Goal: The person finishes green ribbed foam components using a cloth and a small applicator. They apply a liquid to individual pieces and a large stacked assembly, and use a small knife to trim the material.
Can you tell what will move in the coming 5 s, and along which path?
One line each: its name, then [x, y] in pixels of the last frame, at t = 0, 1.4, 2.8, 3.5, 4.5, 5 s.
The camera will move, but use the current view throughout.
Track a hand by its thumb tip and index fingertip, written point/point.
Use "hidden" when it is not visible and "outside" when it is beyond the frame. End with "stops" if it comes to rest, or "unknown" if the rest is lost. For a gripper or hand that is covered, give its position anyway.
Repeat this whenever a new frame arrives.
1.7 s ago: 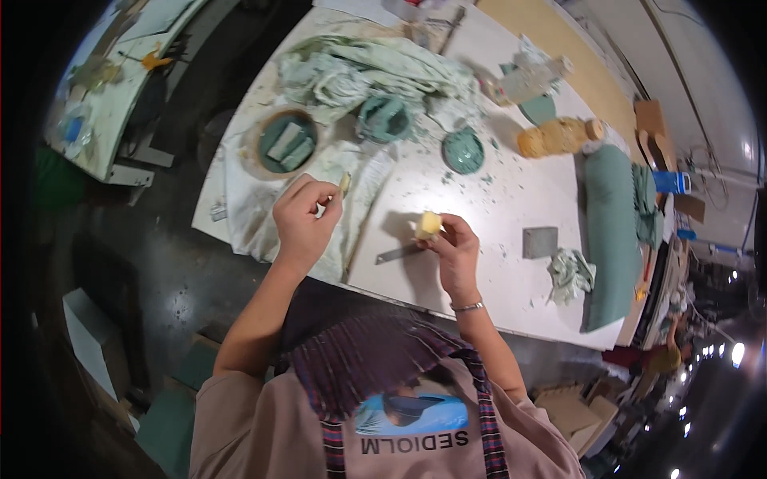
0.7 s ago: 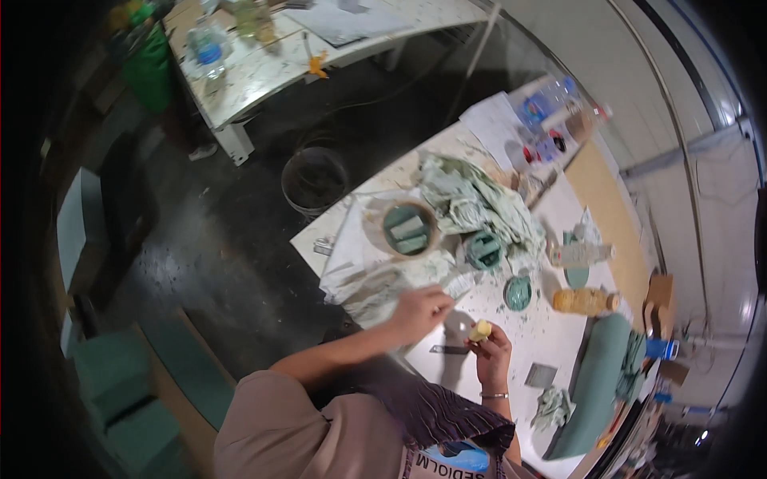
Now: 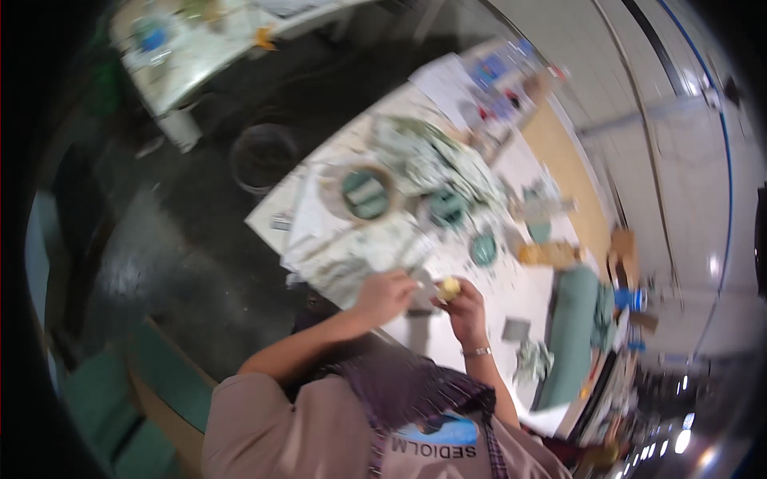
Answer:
small yellow sponge: [448, 289] [451, 320] [447, 316] [442, 313] [456, 302] [442, 291]
left hand: [410, 293]/[415, 287] [443, 308]/[453, 307] [438, 304]/[437, 306] [434, 299]/[429, 298] [261, 141]/[251, 152] [302, 137]/[303, 134]
right hand: [453, 296]/[449, 279] [449, 330]/[449, 309] [441, 327]/[455, 311] [436, 322]/[446, 308] [466, 310]/[460, 292] [453, 294]/[441, 278]

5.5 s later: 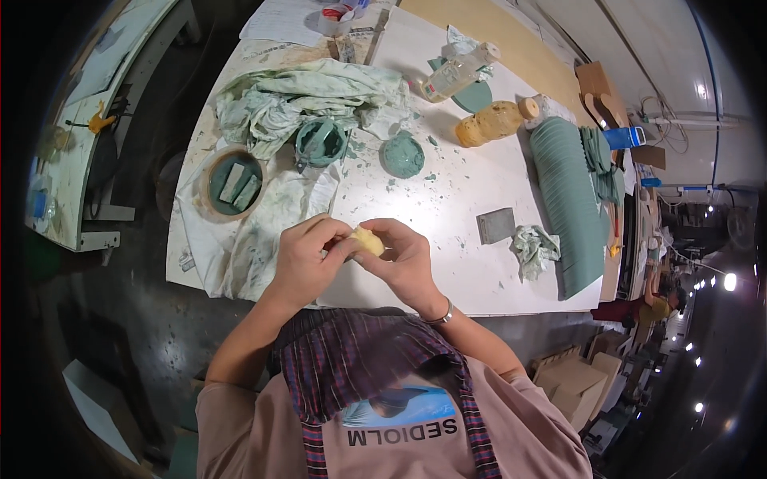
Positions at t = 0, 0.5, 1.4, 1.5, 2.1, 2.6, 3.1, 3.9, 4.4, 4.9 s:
small yellow sponge: [367, 242] [368, 253] [367, 256] [377, 257] [381, 271] [394, 266] [391, 258] [389, 204] [363, 161] [341, 155]
thin paste-covered spatula: [314, 145] [314, 145] [314, 145] [314, 145] [314, 145] [314, 145] [314, 145] [308, 139] [298, 142] [312, 157]
left hand: [351, 240]/[346, 234] [215, 193]/[215, 201] [341, 236]/[338, 244] [318, 224]/[314, 234] [378, 255]/[379, 251] [160, 188]/[161, 185] [292, 185]/[291, 175] [298, 141]/[286, 146] [285, 143]/[278, 143] [284, 159]/[286, 165]
right hand: [356, 254]/[360, 228] [370, 267]/[366, 237] [380, 242]/[361, 250] [387, 241]/[366, 259] [382, 249]/[378, 274] [392, 245]/[390, 279] [406, 234]/[382, 266] [396, 219]/[394, 196] [362, 176]/[370, 158] [339, 168]/[349, 155]

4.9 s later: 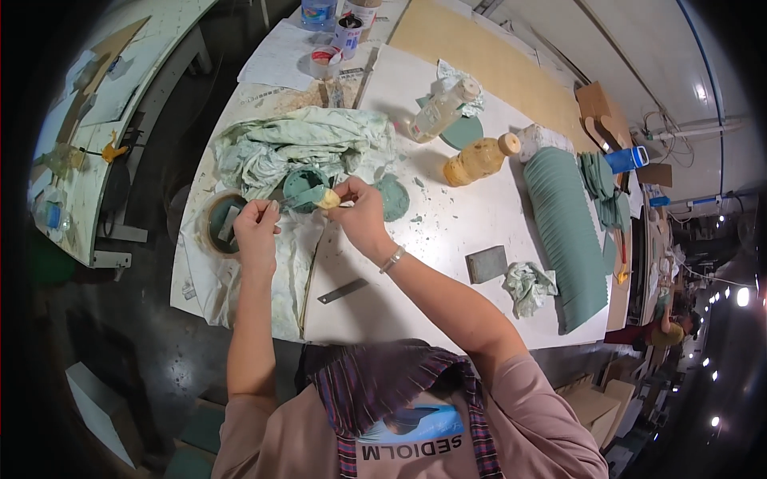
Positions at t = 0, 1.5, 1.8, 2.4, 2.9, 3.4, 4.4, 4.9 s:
small yellow sponge: [327, 199] [331, 204] [333, 201] [339, 199] [339, 203] [337, 200] [343, 213] [383, 226]
thin paste-covered spatula: [300, 201] [305, 199] [308, 203] [313, 204] [319, 204] [314, 203] [304, 191] hidden
left hand: [274, 203]/[277, 208] [289, 216]/[289, 223] [292, 217]/[292, 224] [296, 217]/[296, 226] [300, 214]/[300, 222] [299, 213]/[298, 222] [291, 199]/[286, 204] [429, 139]/[401, 129]
right hand: [326, 211]/[334, 199] [332, 215]/[338, 205] [331, 209]/[341, 203] [339, 208]/[351, 202] [340, 210]/[350, 203] [340, 212]/[332, 196] [349, 218]/[337, 201] [391, 234]/[380, 213]

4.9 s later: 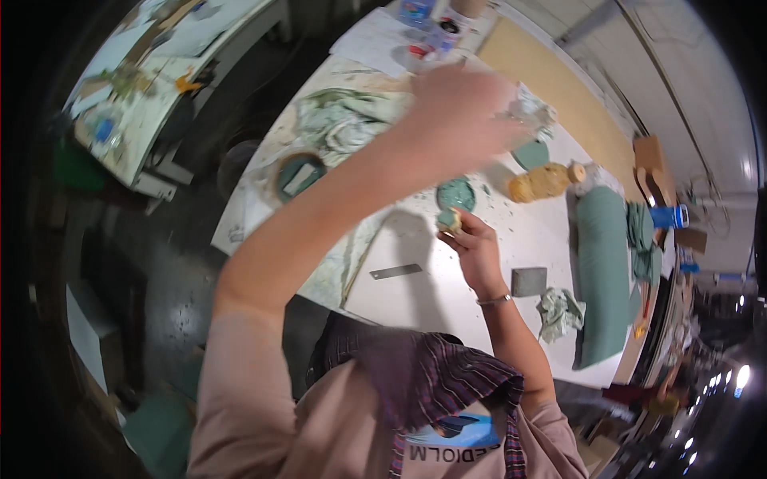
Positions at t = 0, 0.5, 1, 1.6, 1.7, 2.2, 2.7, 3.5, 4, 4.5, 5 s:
small yellow sponge: [449, 220] [490, 256] [508, 293] [558, 318] [563, 326] [558, 334] [594, 328] [603, 341] [605, 340] [601, 342] [597, 346]
long ribbed stack of green pieces: [602, 273] [602, 273] [602, 273] [602, 273] [602, 273] [602, 273] [613, 313] [604, 311] stops
left hand: [524, 148]/[502, 133] [670, 308]/[669, 294] [605, 238]/[585, 229] [575, 284]/[569, 288] [562, 306]/[557, 311] [561, 329]/[559, 326] [597, 331]/[595, 317] [597, 343]/[609, 338] [598, 343]/[612, 338] [593, 346]/[607, 340] [591, 351]/[603, 345]
right hand: [455, 229]/[449, 208] [496, 264]/[494, 243] [509, 302]/[510, 283] [555, 331]/[557, 310] [560, 339]/[565, 315] [557, 351]/[563, 330] [597, 366]/[616, 355] [593, 356]/[602, 337] stops

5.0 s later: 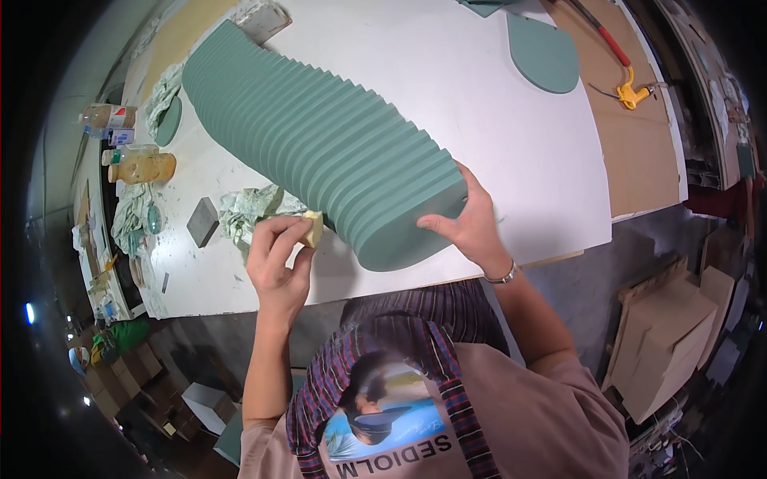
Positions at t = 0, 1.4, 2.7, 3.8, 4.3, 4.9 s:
small yellow sponge: [312, 229] [383, 121] [366, 141] [325, 171] [327, 90] [321, 96]
left hand: [306, 244]/[310, 221] [372, 143]/[383, 104] [349, 161]/[368, 124] [313, 187]/[331, 159] [319, 110]/[322, 73] [312, 114]/[320, 80]
right hand: [419, 221]/[443, 162] [411, 221]/[434, 156] [407, 223]/[425, 148] stops

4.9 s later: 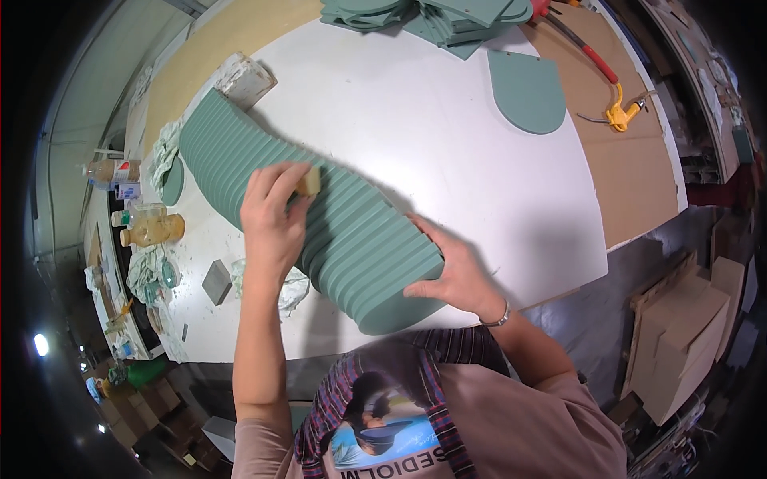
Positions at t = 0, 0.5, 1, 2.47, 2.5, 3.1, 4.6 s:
small yellow sponge: [309, 181] [283, 184] [304, 157] [291, 163] [290, 164] [312, 181] [248, 172]
left hand: [303, 198]/[305, 167] [279, 201]/[276, 173] [298, 172]/[304, 142] [279, 180]/[288, 147] [281, 179]/[290, 146] [303, 197]/[311, 167] [243, 187]/[246, 157]

